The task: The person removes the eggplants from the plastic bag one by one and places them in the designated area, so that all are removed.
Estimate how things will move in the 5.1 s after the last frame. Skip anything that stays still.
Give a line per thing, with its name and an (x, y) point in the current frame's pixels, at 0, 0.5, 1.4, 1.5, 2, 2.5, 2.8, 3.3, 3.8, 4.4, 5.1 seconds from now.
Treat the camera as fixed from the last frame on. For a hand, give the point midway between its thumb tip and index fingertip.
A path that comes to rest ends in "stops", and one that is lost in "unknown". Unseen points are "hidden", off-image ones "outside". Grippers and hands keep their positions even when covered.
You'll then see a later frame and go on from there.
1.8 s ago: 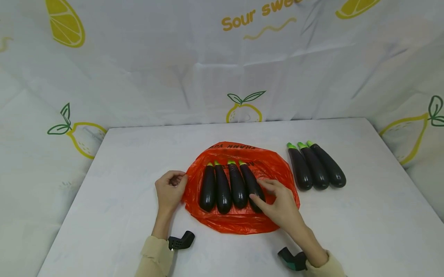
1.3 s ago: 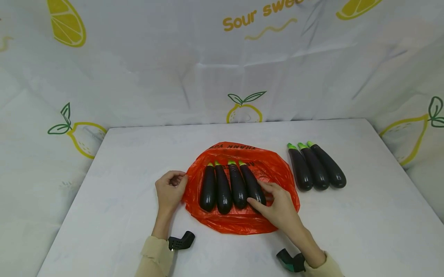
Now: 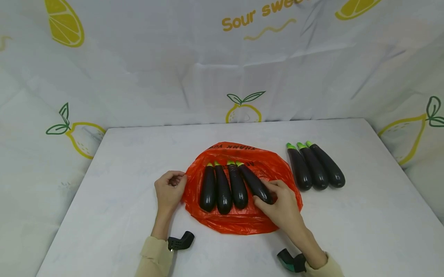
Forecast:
dark purple eggplant with green stem: (255, 184) (254, 184) (260, 183) (261, 183) (274, 175) (286, 169) (298, 164) (311, 161) (324, 158) (337, 155) (345, 157)
right hand: (263, 191) (263, 191) (270, 192) (271, 191) (285, 185) (298, 179) (310, 174) (322, 169) (336, 165) (351, 161) (360, 162)

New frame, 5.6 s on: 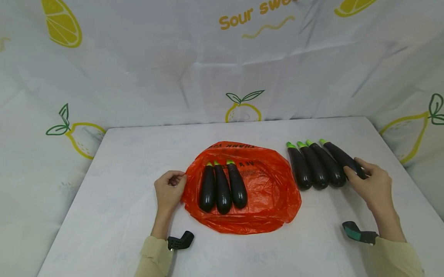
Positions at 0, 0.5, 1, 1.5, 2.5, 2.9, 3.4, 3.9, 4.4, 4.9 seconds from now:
right hand: (358, 164) (357, 165) (355, 166) (355, 166) (352, 164) (336, 165) (319, 169) (308, 170) (295, 173) (280, 178)

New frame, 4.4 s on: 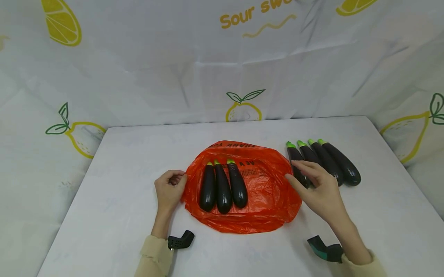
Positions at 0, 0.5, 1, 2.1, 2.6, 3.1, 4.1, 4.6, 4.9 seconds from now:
dark purple eggplant with green stem: (237, 184) (237, 184) (237, 184) (237, 183) (243, 181) (247, 182) (248, 181) stops
right hand: (295, 173) (281, 178) (262, 182) (244, 194) (254, 190) (258, 190) (257, 186) (261, 186) (263, 187)

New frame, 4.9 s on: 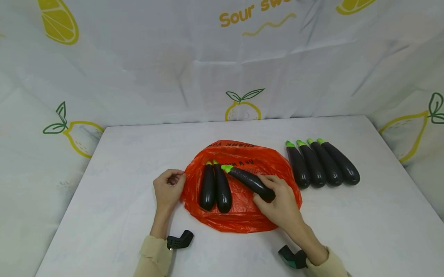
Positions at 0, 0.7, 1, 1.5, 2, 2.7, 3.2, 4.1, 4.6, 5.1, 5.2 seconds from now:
dark purple eggplant with green stem: (250, 182) (258, 176) (263, 172) (275, 166) (287, 161) (311, 153) (331, 148) (359, 145) (361, 150) stops
right hand: (263, 186) (269, 183) (274, 179) (286, 173) (298, 168) (321, 161) (342, 157) (371, 153) (375, 157) stops

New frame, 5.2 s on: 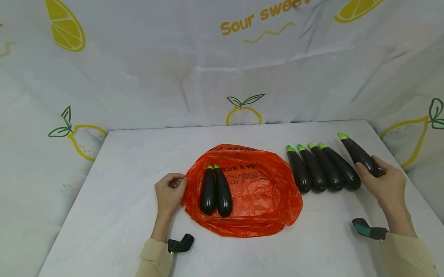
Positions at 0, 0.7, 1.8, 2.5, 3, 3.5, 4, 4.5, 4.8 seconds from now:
dark purple eggplant with green stem: (359, 155) (356, 158) (357, 162) (356, 162) (358, 166) stops
right hand: (373, 160) (371, 163) (373, 168) (373, 168) (376, 166) (365, 162) (347, 161) (329, 160) (315, 163)

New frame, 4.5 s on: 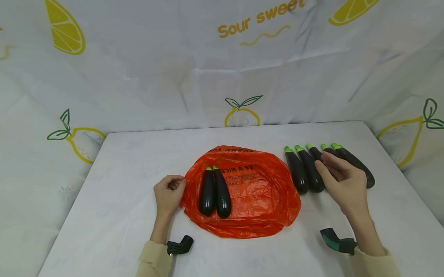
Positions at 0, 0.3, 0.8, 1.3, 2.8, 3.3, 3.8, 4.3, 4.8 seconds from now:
dark purple eggplant with green stem: (222, 192) (222, 192) (222, 192) (222, 192) (222, 191) (226, 188) (229, 187) (236, 190) (246, 191)
right hand: (326, 160) (313, 163) (284, 171) (260, 181) (225, 197) (231, 196) (236, 196) (243, 199) (253, 201)

